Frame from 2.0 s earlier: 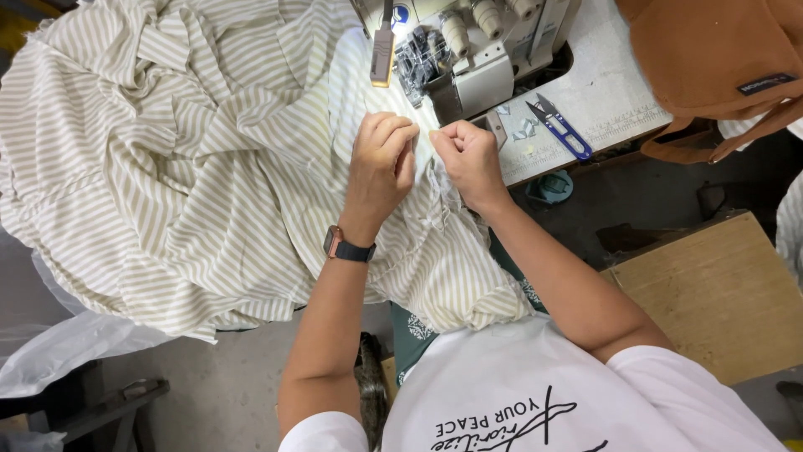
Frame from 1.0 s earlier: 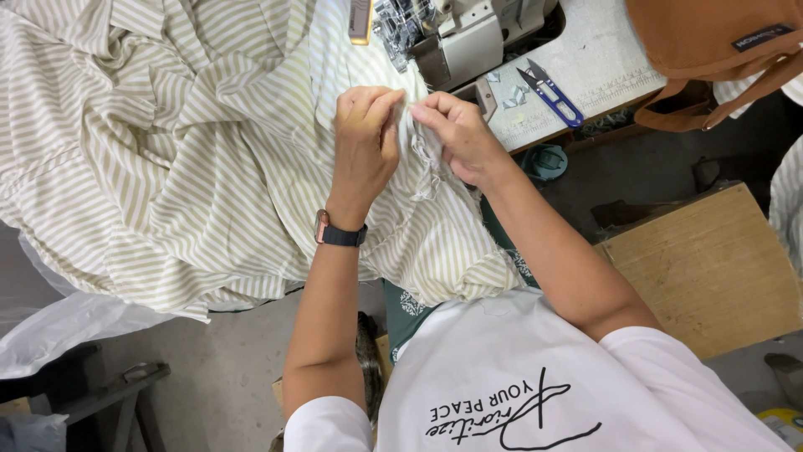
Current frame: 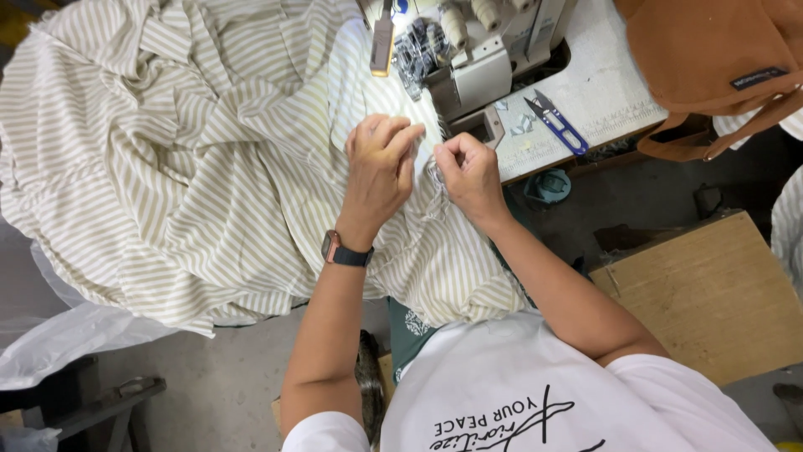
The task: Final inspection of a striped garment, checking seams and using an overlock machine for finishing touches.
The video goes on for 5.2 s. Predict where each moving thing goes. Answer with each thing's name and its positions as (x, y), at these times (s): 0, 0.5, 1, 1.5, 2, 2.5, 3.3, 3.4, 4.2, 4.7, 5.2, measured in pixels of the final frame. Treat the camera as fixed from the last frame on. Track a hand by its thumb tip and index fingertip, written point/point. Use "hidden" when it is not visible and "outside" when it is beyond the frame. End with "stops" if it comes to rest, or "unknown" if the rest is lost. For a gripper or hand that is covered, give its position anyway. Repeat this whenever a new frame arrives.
left hand: (409, 147)/(423, 132) (371, 138)/(375, 116) (340, 153)/(320, 123) (336, 141)/(335, 139) (388, 151)/(383, 148) (431, 141)/(434, 126) (348, 117)/(355, 114) (365, 126)/(374, 136) (390, 103)/(364, 48) (392, 108)/(359, 61) (385, 121)/(351, 83)
right hand: (438, 148)/(441, 160) (426, 160)/(438, 166) (445, 150)/(450, 162) (448, 149)/(451, 150) (443, 144)/(444, 150) (440, 142)/(436, 148) (430, 122)/(432, 135) (431, 121)/(432, 133) (433, 124)/(440, 142) (432, 126)/(432, 111) (427, 122)/(418, 98)

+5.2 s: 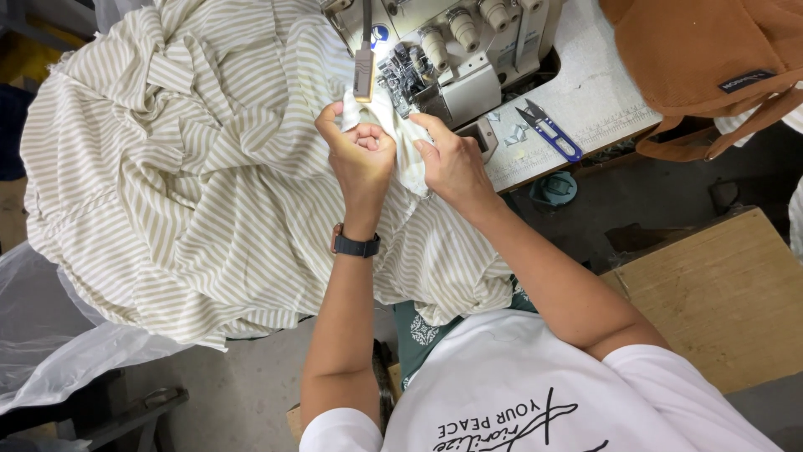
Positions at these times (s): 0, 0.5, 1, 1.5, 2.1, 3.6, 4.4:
left hand: (376, 138)/(341, 105) (376, 145)/(336, 117) (397, 145)/(401, 126) (404, 151)/(414, 135) (401, 141)/(411, 124) (383, 129)/(395, 121) (274, 181)/(264, 156)
right hand: (416, 138)/(407, 115) (418, 137)/(408, 113) (414, 139)/(404, 112) (426, 148)/(430, 128) (424, 147)/(426, 155) (422, 136)/(430, 140) (449, 217)/(466, 224)

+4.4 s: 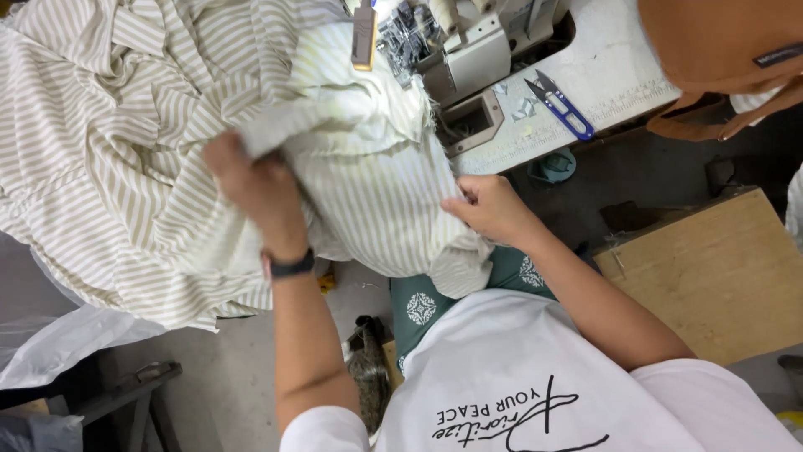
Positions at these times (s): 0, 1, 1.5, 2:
left hand: (261, 162)/(249, 135) (413, 138)/(415, 134) (403, 134)/(405, 137) (409, 128)/(398, 139)
right hand: (450, 201)/(467, 209) (431, 136)/(436, 141) (431, 141)/(432, 134) (427, 143)/(429, 150)

